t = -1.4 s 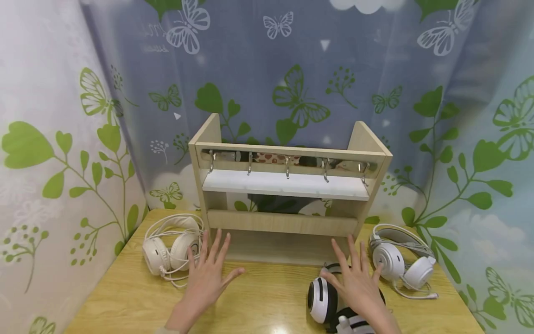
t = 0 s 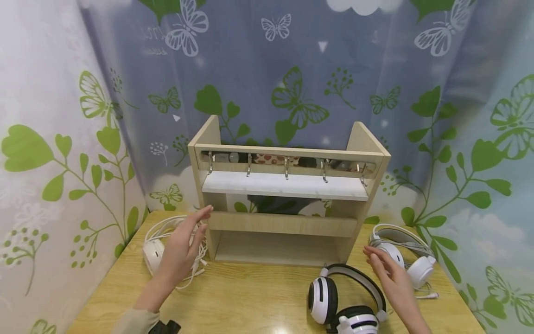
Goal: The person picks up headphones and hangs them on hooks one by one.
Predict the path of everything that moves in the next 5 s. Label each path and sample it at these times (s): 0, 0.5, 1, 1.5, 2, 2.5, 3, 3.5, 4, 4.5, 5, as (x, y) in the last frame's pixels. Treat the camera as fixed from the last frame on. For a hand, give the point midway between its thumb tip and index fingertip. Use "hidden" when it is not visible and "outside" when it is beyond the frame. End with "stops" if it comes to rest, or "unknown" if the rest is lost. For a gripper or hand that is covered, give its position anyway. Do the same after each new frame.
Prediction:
left hand: (211, 215) (201, 197) (198, 183) (199, 168) (205, 156) (208, 155) unknown
right hand: (363, 247) (372, 257) (375, 263) (377, 270) (380, 276) (379, 279) (373, 282) (370, 284) (367, 280) (367, 278) (368, 265)

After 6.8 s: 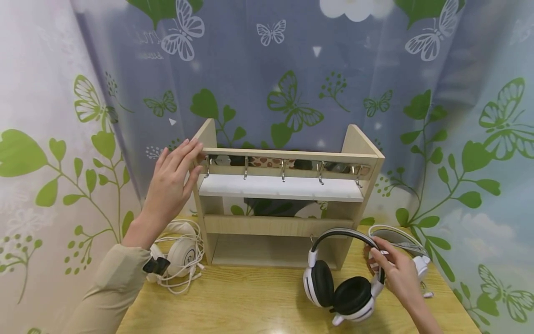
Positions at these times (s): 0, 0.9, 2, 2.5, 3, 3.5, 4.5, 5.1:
white headphones with black ear pads: (344, 277) (350, 267) (359, 244) (361, 234) (360, 233) (359, 229) (357, 224) (356, 225)
right hand: (365, 240) (369, 228) (382, 205) (386, 194) (382, 192) stops

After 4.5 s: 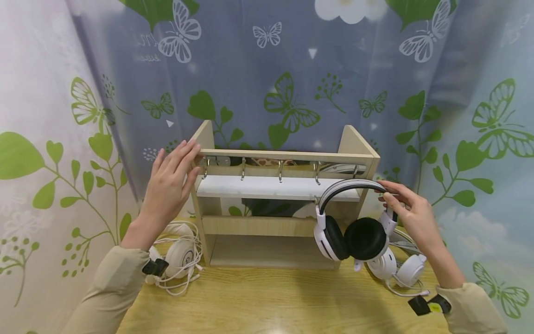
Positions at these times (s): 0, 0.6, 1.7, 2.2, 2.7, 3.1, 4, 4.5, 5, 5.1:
right hand: (376, 189) (377, 189) (402, 191) (407, 211) (404, 228) (396, 238) (392, 256) (392, 258) (394, 263) (394, 264)

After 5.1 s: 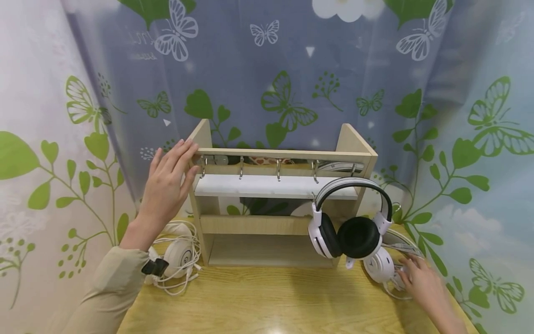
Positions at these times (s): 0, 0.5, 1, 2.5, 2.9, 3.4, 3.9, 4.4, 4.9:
white headphones with gray cable: (392, 263) (391, 267) (391, 271) (391, 279) stops
right hand: (392, 261) (392, 266) (392, 271) (396, 261) (400, 245) (402, 238) (404, 242) (403, 247) (405, 249)

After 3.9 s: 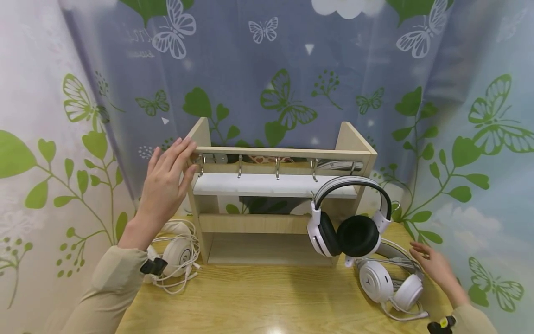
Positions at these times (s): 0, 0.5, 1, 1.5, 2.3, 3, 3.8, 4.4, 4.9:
white headphones with gray cable: (390, 277) (390, 277) (390, 277) (390, 277) (391, 277) (391, 278) (388, 280) (392, 281) (400, 281)
right hand: (403, 241) (403, 245) (404, 247) (407, 249) (413, 246) (411, 243) (407, 246) (414, 247) (425, 247)

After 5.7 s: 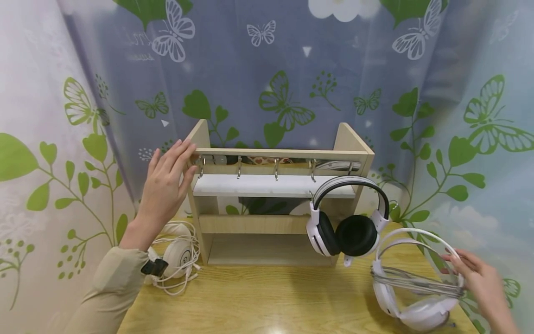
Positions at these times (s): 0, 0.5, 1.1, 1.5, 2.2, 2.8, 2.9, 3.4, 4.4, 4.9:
white headphones with gray cable: (417, 280) (430, 279) (437, 276) (440, 274) (431, 272) (414, 266) (410, 265) (387, 261) (332, 250) (312, 248)
right hand: (439, 245) (455, 241) (466, 240) (469, 235) (461, 230) (444, 225) (440, 224) (415, 219) (362, 207) (343, 205)

